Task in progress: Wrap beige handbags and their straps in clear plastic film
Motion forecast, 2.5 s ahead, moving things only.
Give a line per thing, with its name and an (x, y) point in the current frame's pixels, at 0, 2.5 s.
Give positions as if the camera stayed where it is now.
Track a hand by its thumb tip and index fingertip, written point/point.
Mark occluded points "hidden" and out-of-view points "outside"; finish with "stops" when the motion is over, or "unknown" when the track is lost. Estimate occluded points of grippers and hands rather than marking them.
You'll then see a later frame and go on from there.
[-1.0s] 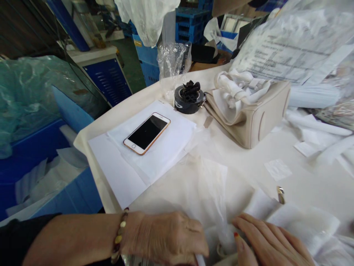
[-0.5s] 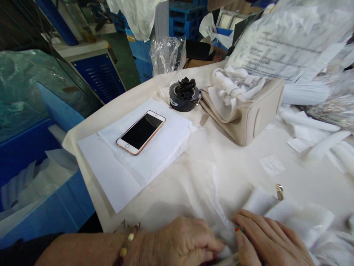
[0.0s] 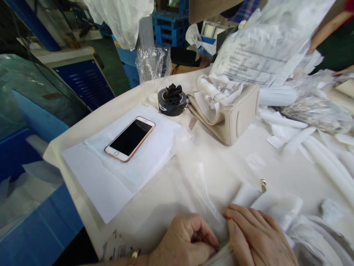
beige handbag with gold clasp: (249, 248) outside
right hand: (232, 225)/(218, 216) (243, 243)/(234, 227)

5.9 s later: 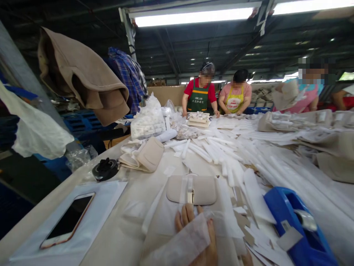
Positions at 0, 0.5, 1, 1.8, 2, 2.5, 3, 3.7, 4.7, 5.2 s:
translucent wrapping film strip: (185, 236) (191, 250) (198, 229) (198, 231) (197, 233) (197, 232) (193, 234) (188, 228) stops
left hand: (203, 217)/(200, 206) (202, 228)/(203, 216) (180, 247)/(184, 225) (183, 249)/(185, 229) (184, 250)/(189, 232) (184, 251)/(189, 231) (187, 247)/(190, 227) (176, 200)/(178, 190) stops

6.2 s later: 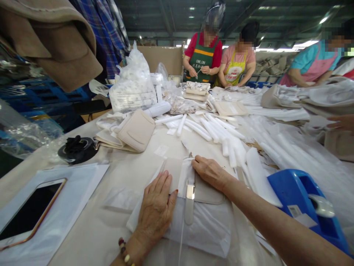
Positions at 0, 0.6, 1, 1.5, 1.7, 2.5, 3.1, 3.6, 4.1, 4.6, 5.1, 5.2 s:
translucent wrapping film strip: (188, 225) (188, 225) (188, 225) (188, 225) (188, 225) (188, 225) (186, 236) (183, 233) (183, 237) (160, 221) stops
left hand: (174, 191)/(172, 176) (175, 191)/(172, 176) (172, 190)/(172, 177) (170, 190)/(168, 174) (169, 189)/(167, 173) (169, 191)/(168, 175) (158, 206)/(174, 202) (163, 206)/(174, 203) (165, 207)/(173, 203) (122, 210)/(123, 207) (130, 192)/(129, 205) (133, 199)/(127, 220)
right hand: (198, 166)/(195, 169) (204, 168)/(202, 171) (202, 168)/(195, 167) (208, 204)/(205, 186) (208, 204)/(203, 188) (198, 236)/(185, 209) outside/(205, 264) outside outside (175, 226)/(169, 202) (175, 229)/(168, 203) (175, 229)/(168, 202)

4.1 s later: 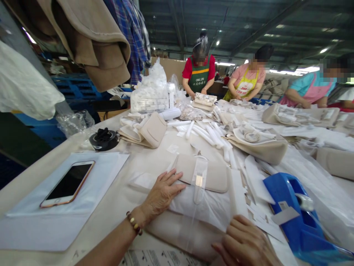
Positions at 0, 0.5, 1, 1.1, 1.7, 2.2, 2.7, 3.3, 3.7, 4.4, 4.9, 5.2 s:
translucent wrapping film strip: (195, 205) (174, 197) (174, 197) (174, 195) (174, 197) (172, 195) (191, 196) (193, 200) (201, 203) (204, 205) (197, 200) (201, 202)
left hand: (177, 189)/(184, 187) (145, 186)/(144, 184) (151, 173)/(149, 184) (154, 178)/(149, 193) (163, 203)/(162, 209) (161, 191)/(164, 202) (173, 200)/(178, 184) (173, 200)/(178, 185) (186, 203)/(193, 188) (191, 209)/(201, 198) (182, 193)/(186, 177) (180, 192)/(184, 176)
right hand: (216, 234)/(225, 248) (186, 203)/(181, 185) (185, 205)/(181, 184) (185, 205)/(181, 184) (185, 206)/(182, 184) (185, 206)/(182, 184) (190, 203)/(185, 185) (202, 198)/(202, 191) (202, 198)/(204, 192) (205, 199)/(207, 192) (203, 198)/(206, 191) (231, 223)/(224, 204)

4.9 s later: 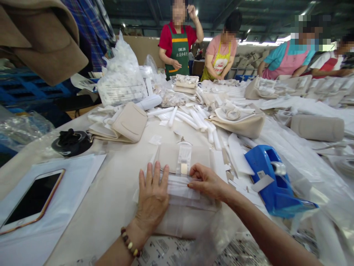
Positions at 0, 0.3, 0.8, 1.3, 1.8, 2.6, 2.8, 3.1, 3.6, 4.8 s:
translucent wrapping film strip: (181, 188) (185, 189) (182, 189) (175, 187) (167, 186) (162, 184) (161, 184) (157, 185) (159, 184) (151, 183)
left hand: (165, 184)/(168, 168) (164, 184)/(167, 167) (159, 183)/(163, 166) (150, 180)/(154, 164) (146, 175)/(153, 166) (137, 175)/(143, 165) (147, 175)/(144, 163) (153, 175)/(147, 166) (148, 175)/(145, 170) (124, 172)/(134, 171)
right hand: (187, 185)/(190, 177) (211, 205)/(203, 188) (239, 218)/(231, 197) (190, 183)/(188, 173) (177, 182)/(173, 189) (166, 181)/(159, 189) (164, 181)/(159, 189) (162, 181)/(158, 187) (166, 178)/(165, 176) (161, 182)/(164, 185)

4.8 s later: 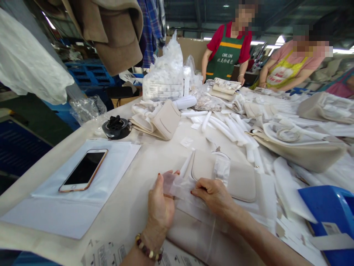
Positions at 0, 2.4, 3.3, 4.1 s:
translucent wrapping film strip: (185, 191) (188, 191) (205, 201) (210, 204)
left hand: (163, 171)/(171, 172) (175, 187)/(177, 183) (178, 192)/(188, 187) (196, 203)/(200, 195)
right hand: (194, 191)/(197, 197) (195, 194)/(178, 175) (233, 206)/(220, 218) (225, 217)/(227, 224)

